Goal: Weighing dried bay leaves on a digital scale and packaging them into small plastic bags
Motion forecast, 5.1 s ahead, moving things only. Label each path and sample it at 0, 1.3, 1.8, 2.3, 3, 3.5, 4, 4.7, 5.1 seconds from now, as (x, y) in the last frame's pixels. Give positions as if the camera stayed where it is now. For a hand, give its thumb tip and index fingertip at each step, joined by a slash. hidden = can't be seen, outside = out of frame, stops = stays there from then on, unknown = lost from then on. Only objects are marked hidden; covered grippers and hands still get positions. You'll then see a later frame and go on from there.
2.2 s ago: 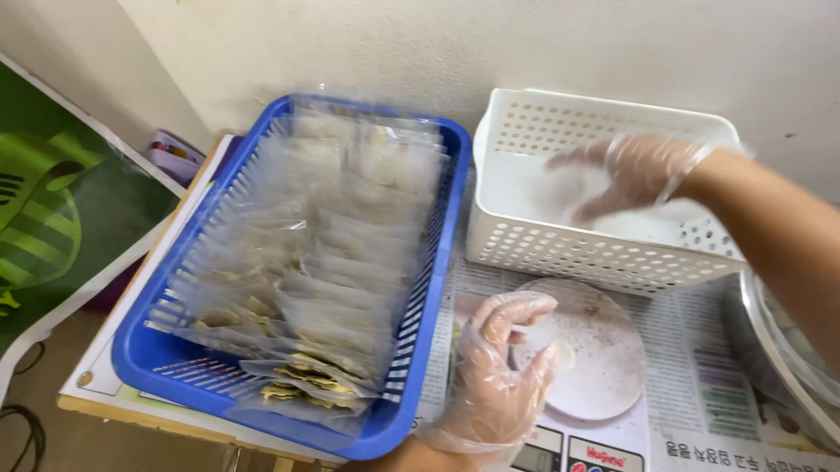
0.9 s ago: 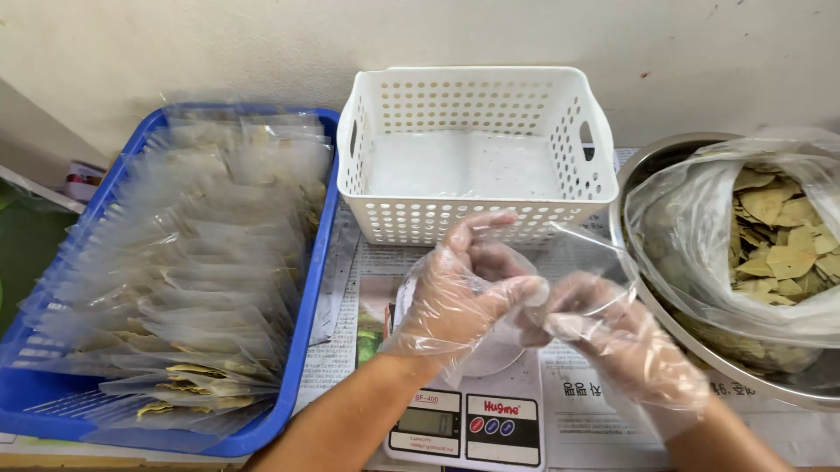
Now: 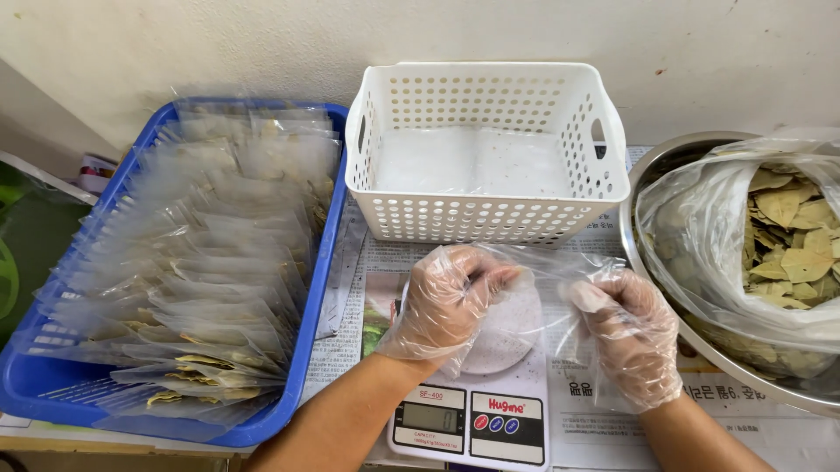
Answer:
small clear plastic bag: (545, 299) (546, 344) (610, 309) (638, 267) (583, 265) (704, 272) (745, 239) (756, 248) (766, 240)
bunch of green and brown bay leaves: hidden hidden hidden hidden (750, 192) (772, 209) (839, 159) (790, 191) (761, 218)
left hand: (516, 272)/(512, 278) (531, 305)/(494, 322) (561, 280)/(555, 292) (607, 260)/(589, 257) (519, 252)/(532, 257) (655, 237)/(638, 252) (702, 206)/(679, 227) (719, 215)/(691, 235) (725, 217)/(717, 222)
right hand: (578, 296)/(579, 291) (574, 322)/(578, 326) (789, 251)/(750, 214) (792, 191)/(791, 229) (826, 171)/(785, 175) (773, 214)/(765, 218) (837, 166)/outside (807, 210)/(798, 202) (808, 210)/(773, 193)

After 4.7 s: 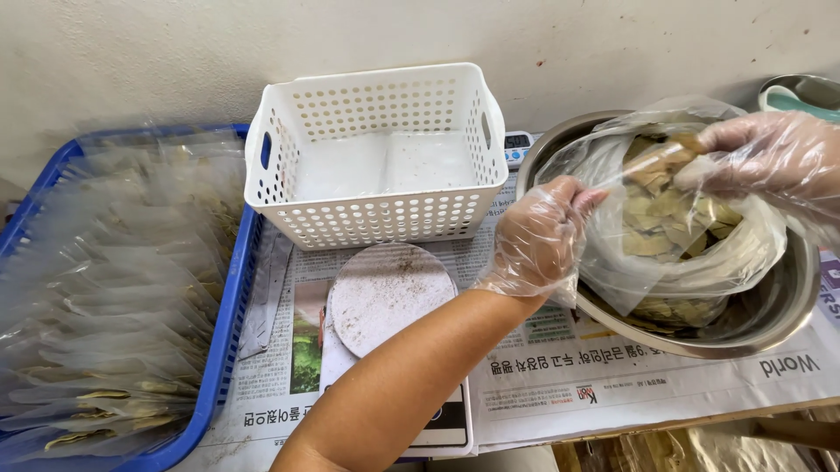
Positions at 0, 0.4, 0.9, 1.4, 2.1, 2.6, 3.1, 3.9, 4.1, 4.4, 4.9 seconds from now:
small clear plastic bag: (633, 216) (641, 208) (622, 207) (527, 219) (607, 215) (634, 195) (635, 195) (656, 193) (661, 191) (643, 176) (613, 204)
bunch of green and brown bay leaves: (667, 160) (648, 188) (614, 218) (517, 228) (591, 224) (617, 208) (618, 211) (630, 217) (631, 213) hidden hidden
bunch of dried bay leaves: hidden hidden hidden hidden (724, 114) (703, 96) (694, 118) (686, 152) (671, 191) hidden hidden
left hand: (597, 190)/(580, 212) (605, 191)/(600, 197) (587, 250)/(581, 199) (500, 257)/(486, 224) (571, 248)/(558, 218) (599, 227)/(588, 201) (603, 231)/(594, 203) (618, 235)/(607, 203) (625, 233)/(609, 197) (606, 224)/(587, 186) (576, 261)/(561, 213)
right hand: (682, 176)/(676, 170) (683, 176)/(655, 163) (643, 142)/(643, 135) (625, 201)/(677, 212) (721, 124)/(730, 108) (700, 105)/(729, 96) (716, 119)/(727, 105) (738, 141)/(716, 129) (648, 133)/(652, 132) (716, 112)/(700, 124) (668, 170)/(663, 157)

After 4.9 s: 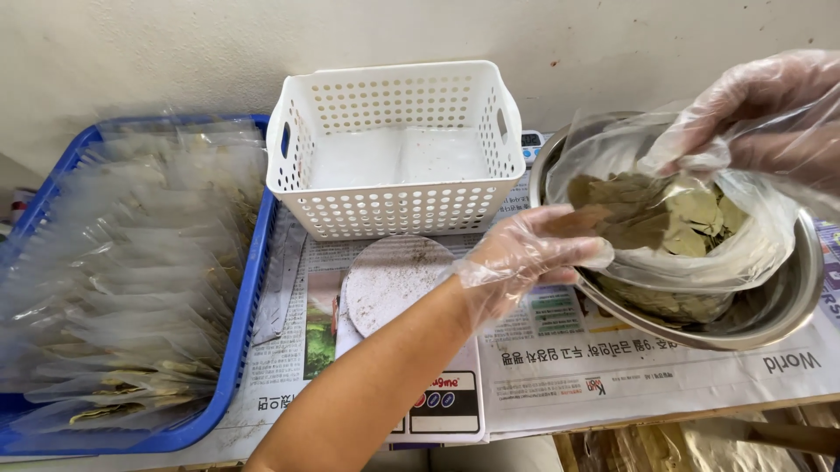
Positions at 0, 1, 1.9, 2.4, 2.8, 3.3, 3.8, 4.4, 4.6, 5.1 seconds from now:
small clear plastic bag: (627, 197) (519, 215) (689, 189) (675, 161) (612, 213) (393, 273) (386, 300) (392, 297) (392, 297) (414, 299)
few dried bay leaves: hidden (666, 163) (715, 131) (673, 145) hidden hidden hidden hidden hidden hidden
left hand: (592, 250)/(572, 208) (507, 242)/(487, 224) (641, 213)/(624, 195) (640, 204)/(625, 189) (609, 259)/(604, 215) (443, 253)/(419, 214) (320, 242)/(313, 225) (329, 268)/(318, 219) (354, 273)/(330, 220) (430, 319)/(403, 277)
right hand: (683, 164)/(678, 151) (669, 172)/(664, 172) (723, 152)/(741, 129) (693, 116)/(704, 118) (645, 169)/(626, 157) (459, 232)/(444, 195) (441, 267)/(447, 214) (469, 213)/(485, 225) (473, 229)/(481, 240) (437, 269)/(450, 253)

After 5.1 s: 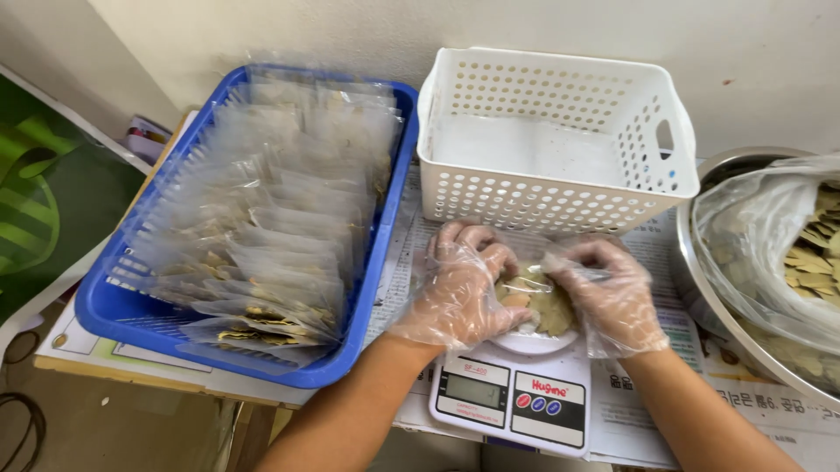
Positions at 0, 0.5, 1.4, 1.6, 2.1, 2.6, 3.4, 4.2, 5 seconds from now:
small clear plastic bag: (535, 291) (480, 233) (320, 87) (322, 100) (345, 120) hidden hidden hidden hidden
left hand: (529, 315)/(510, 268) (515, 268)/(474, 192) (465, 245)/(391, 194) (463, 244)/(393, 195) (462, 244)/(394, 198) (517, 277)/(531, 252) (534, 143)/(528, 144) (490, 128)/(485, 132) (687, 70)/(669, 68)
right hand: (544, 267)/(557, 254) (541, 248)/(557, 165) (379, 82)/(366, 87) (377, 105)/(360, 116) (364, 111)/(363, 110) (733, 141)/(775, 193) (770, 266)/(748, 227) (762, 243)/(801, 203) (832, 193)/outside

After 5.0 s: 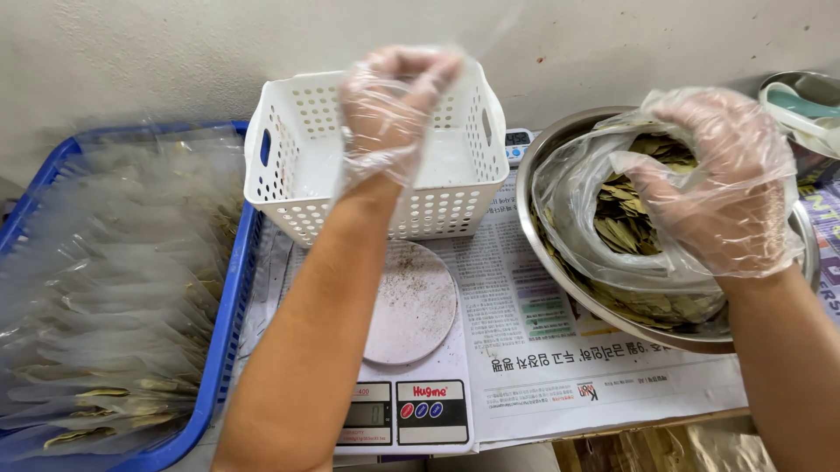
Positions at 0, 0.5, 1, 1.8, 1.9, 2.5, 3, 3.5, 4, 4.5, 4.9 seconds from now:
small clear plastic bag: (466, 46) (607, 184) (596, 214) (640, 183) (644, 173) (646, 167) (655, 178) (660, 192) (666, 182) (569, 232) (501, 212)
bunch of dried bay leaves: hidden hidden hidden (740, 133) (740, 118) (711, 112) (667, 159) (657, 198) (669, 189) (563, 242) (495, 217)
left hand: (458, 66)/(444, 67) (606, 164)/(578, 149) (572, 198)/(568, 204) (598, 156)/(606, 174) (604, 148)/(614, 165) (609, 138)/(616, 161) (631, 146)/(620, 141) (639, 154)/(639, 157) (618, 209)/(596, 189) (549, 277)/(549, 244) (500, 266)/(483, 216)
right hand: (624, 155)/(650, 109) (621, 160)/(641, 180) (654, 179)/(644, 216) (731, 123)/(750, 101) (740, 106)/(761, 84) (723, 93)/(740, 75) (683, 130)/(696, 123) (694, 126)/(680, 135) (679, 137)/(676, 132) (584, 198)/(583, 186) (566, 168)/(573, 184)

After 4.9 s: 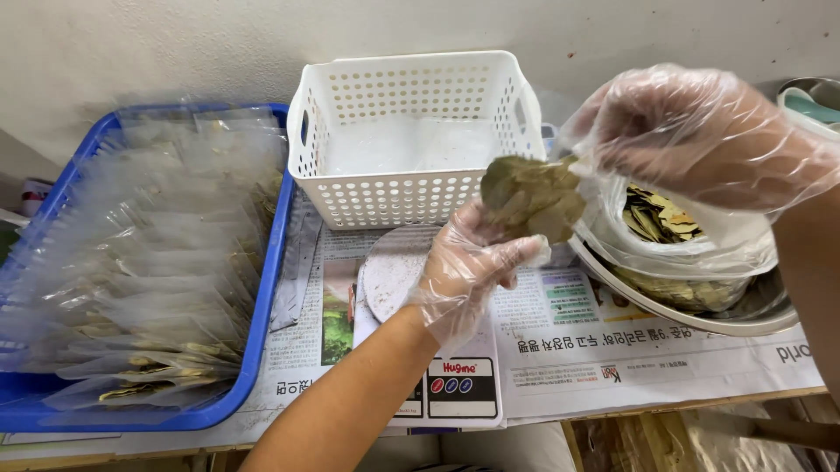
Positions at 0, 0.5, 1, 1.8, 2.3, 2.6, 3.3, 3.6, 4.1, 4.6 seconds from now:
small clear plastic bag: (538, 194) (544, 193) (622, 167) (660, 179) (653, 167) (646, 167) (442, 221) (395, 256) (394, 282) (394, 282)
bunch of dried bay leaves: (532, 199) (540, 199) (614, 181) (646, 192) (642, 182) (635, 180) (430, 229) (390, 261) (392, 291) (392, 291)
few dried bay leaves: hidden hidden (743, 153) (682, 148) (660, 140) hidden hidden hidden hidden hidden
left hand: (535, 246)/(516, 199) (543, 234)/(522, 201) (610, 221)/(580, 192) (629, 237)/(579, 208) (642, 226)/(593, 194) (609, 218)/(591, 194) (458, 276)/(450, 229) (314, 268)/(286, 216) (320, 261)/(319, 222) (380, 279)/(343, 210)
right hand: (606, 152)/(612, 167) (640, 228)/(678, 215) (738, 140)/(746, 141) (695, 126)/(692, 103) (689, 125)/(695, 84) (683, 94)/(698, 80) (519, 175)/(505, 147) (459, 218)/(450, 192) (478, 246)/(492, 213) (497, 218)/(499, 235)

